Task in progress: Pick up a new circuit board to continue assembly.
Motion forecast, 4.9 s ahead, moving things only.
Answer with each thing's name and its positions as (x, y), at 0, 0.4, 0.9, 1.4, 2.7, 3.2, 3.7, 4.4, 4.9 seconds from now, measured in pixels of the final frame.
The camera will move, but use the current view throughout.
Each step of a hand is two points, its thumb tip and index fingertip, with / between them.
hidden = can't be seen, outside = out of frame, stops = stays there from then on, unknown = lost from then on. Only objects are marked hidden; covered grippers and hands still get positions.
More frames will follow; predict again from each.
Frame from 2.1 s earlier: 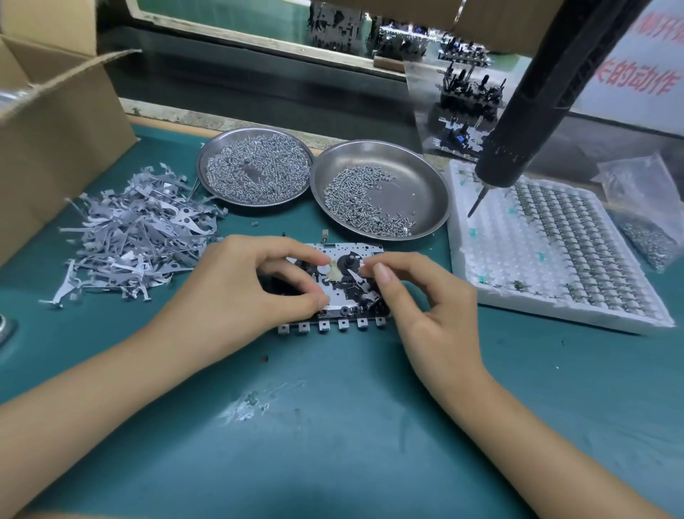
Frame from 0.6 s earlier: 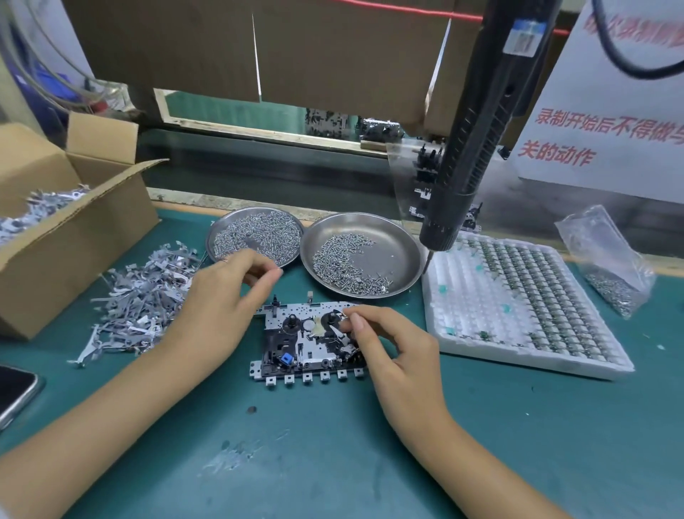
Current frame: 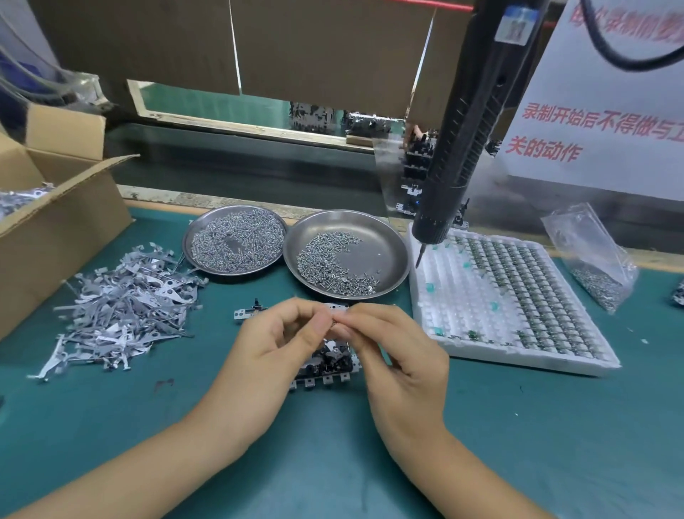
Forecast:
left hand: (330, 316)/(347, 324) (334, 307)/(342, 311) (333, 310)/(342, 320) (235, 238)/(239, 241) (288, 273)/(283, 258) (307, 292)/(296, 269) (324, 311)/(315, 282) (333, 322)/(329, 289) (339, 322)/(341, 291)
right hand: (338, 326)/(334, 307) (335, 320)/(332, 312) (340, 318)/(330, 325) (344, 310)/(343, 315) (328, 280)/(317, 268) (340, 263)/(335, 249) (336, 306)/(337, 282) (331, 306)/(338, 286) (334, 311)/(318, 300)

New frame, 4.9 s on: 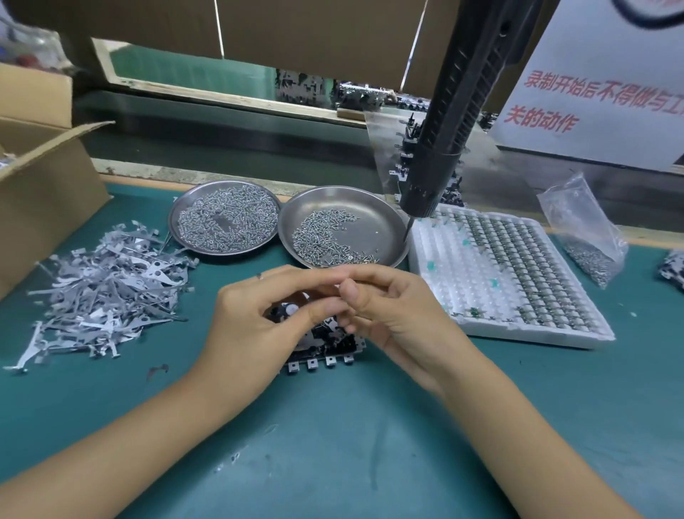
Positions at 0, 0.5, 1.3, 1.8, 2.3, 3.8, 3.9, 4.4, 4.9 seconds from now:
small green and silver component: hidden hidden hidden (495, 252) (345, 290) (326, 326) (320, 336) (313, 340) (318, 336)
left hand: (347, 300)/(348, 268) (315, 272)/(323, 262) (320, 268)/(320, 256) (325, 278)/(326, 260) (336, 289)/(339, 270) (317, 301)/(321, 276) (299, 280)/(312, 275) (305, 305)/(317, 300) (316, 353)/(320, 318)
right hand: (341, 289)/(322, 277) (515, 267)/(492, 253) (525, 260)/(489, 243) (505, 259)/(484, 255) (355, 299)/(346, 269) (333, 334)/(324, 322) (327, 345)/(319, 336) (322, 349)/(312, 346) (323, 351)/(314, 340)

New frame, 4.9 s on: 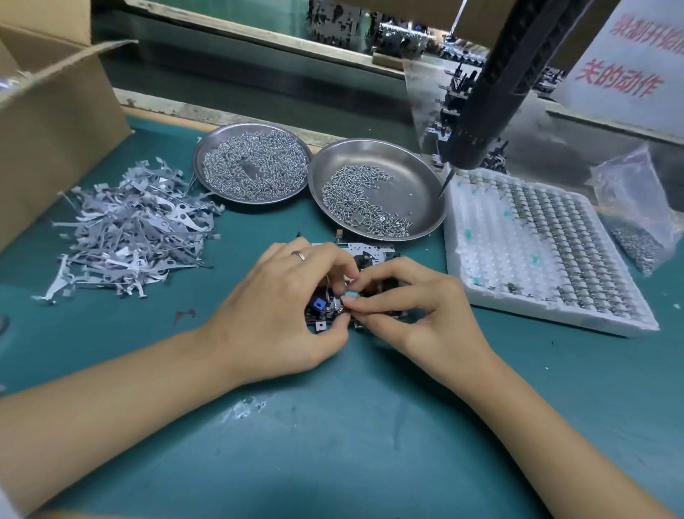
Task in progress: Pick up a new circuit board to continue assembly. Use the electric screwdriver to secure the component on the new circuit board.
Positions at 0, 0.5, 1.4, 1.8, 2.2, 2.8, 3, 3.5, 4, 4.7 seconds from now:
black electric screwdriver: (518, 48) (518, 48) (527, 58) (522, 75) (506, 94) (485, 100) (467, 96) (473, 97) (482, 97) (504, 82)
left hand: (347, 313)/(352, 278) (354, 314)/(355, 295) (351, 311)/(345, 299) (351, 309)/(348, 295) (354, 311)/(350, 291) (352, 312)/(341, 297) (351, 312)/(331, 305) (350, 311)/(334, 303) (347, 312)/(339, 303) (360, 312)/(358, 285)
right hand: (352, 312)/(344, 300) (492, 90)/(610, 31) (413, 137)/(429, 146) (412, 138)/(433, 144) (404, 145)/(430, 154) (382, 147)/(412, 150) (375, 146)/(406, 151) (375, 148)/(406, 149) (391, 148)/(415, 153) (446, 153)/(473, 115)

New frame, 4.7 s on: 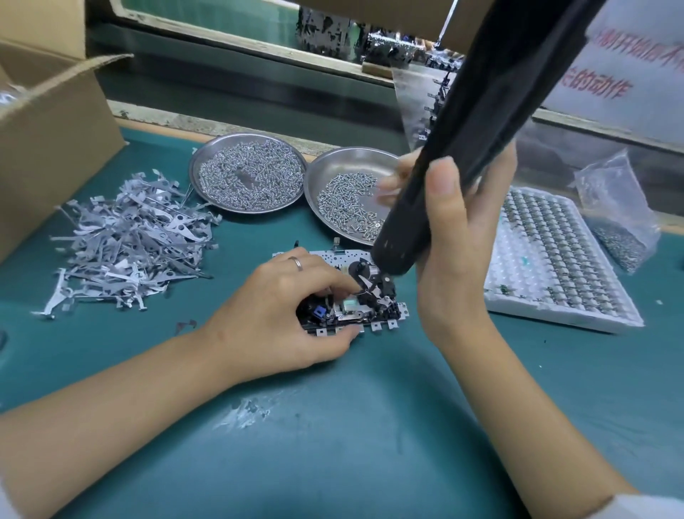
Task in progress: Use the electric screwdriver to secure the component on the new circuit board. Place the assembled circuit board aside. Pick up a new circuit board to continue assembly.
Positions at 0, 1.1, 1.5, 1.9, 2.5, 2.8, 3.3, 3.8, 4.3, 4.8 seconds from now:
black electric screwdriver: (492, 96) outside stops
black and silver circuit board mechanism: (342, 293) outside outside outside outside hidden hidden hidden hidden hidden
black and silver circuit board mechanism: hidden (477, 156) (477, 156) (456, 135) (422, 102) (344, 168) (321, 309) (328, 281) (346, 287) (338, 282)
left hand: (359, 318)/(356, 290) (326, 228)/(344, 219) (415, 148)/(419, 136) unknown
right hand: (439, 165)/(463, 127) (502, 362)/(493, 331) (414, 255)/(401, 216) (414, 255)/(399, 219) (414, 255)/(408, 215) (431, 251)/(422, 220) (328, 332)/(326, 307) (345, 298)/(344, 272) (376, 271)/(368, 256) (365, 284)/(353, 263)

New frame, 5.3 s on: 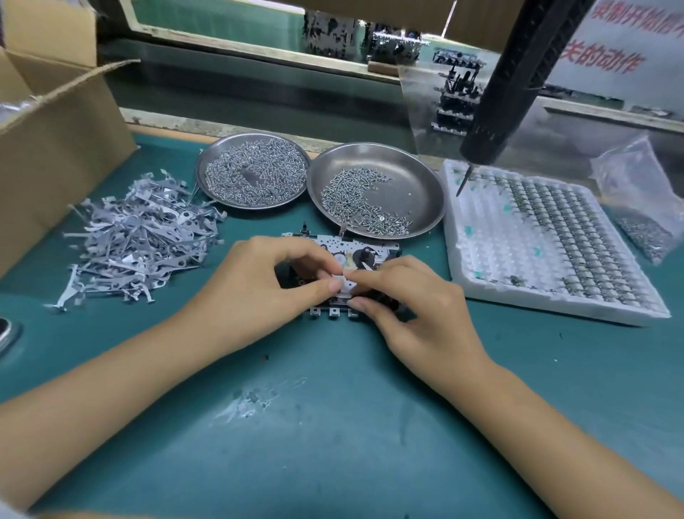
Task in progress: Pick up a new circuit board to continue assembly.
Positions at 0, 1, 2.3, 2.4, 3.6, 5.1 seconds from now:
left hand: (344, 284)/(346, 276) (351, 286)/(350, 254) (262, 186)/(261, 184) (263, 182)/(264, 180) (304, 204)/(308, 186) (348, 234)/(340, 211)
right hand: (356, 293)/(348, 270) (356, 294)/(355, 290) (387, 253)/(380, 265) (385, 253)/(380, 266) (360, 216)/(345, 199) (358, 223)/(362, 199)

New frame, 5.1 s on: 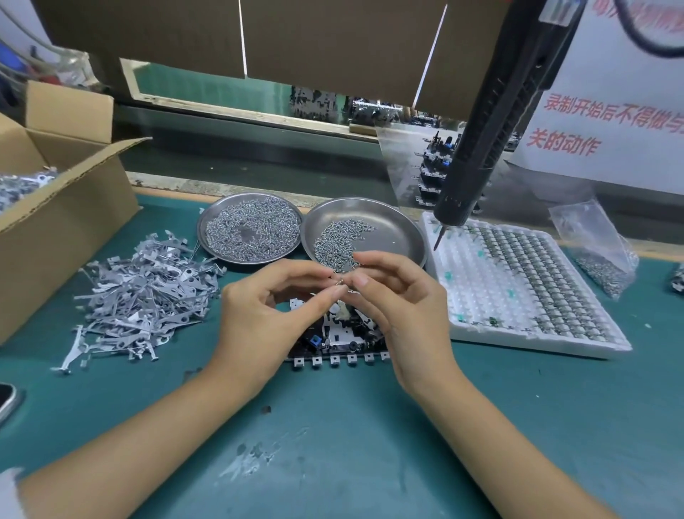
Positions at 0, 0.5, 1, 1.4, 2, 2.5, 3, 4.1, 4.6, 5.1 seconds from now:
black electric screwdriver: (510, 86) (510, 86) (510, 86) (510, 86) (510, 86) (510, 86) (510, 86) (510, 86) (510, 86) (501, 67)
small green and silver component: hidden hidden hidden (412, 289) (356, 295) (359, 298) (352, 309) (338, 341) (344, 340) (346, 338)
left hand: (344, 290)/(335, 270) (330, 279)/(328, 265) (332, 284)/(329, 268) (342, 295)/(340, 273) (354, 307)/(357, 288) (357, 307)/(362, 291) (357, 317)/(356, 280) (344, 352)/(349, 313) (345, 352)/(348, 330) (346, 354)/(354, 334)
right hand: (351, 278)/(354, 259) (504, 264)/(483, 254) (529, 266)/(499, 259) (419, 298)/(416, 293) (362, 304)/(358, 286) (359, 303)/(356, 285) (354, 317)/(349, 301) (346, 347)/(338, 334) (419, 273)/(414, 243) (438, 110)/(501, 67)

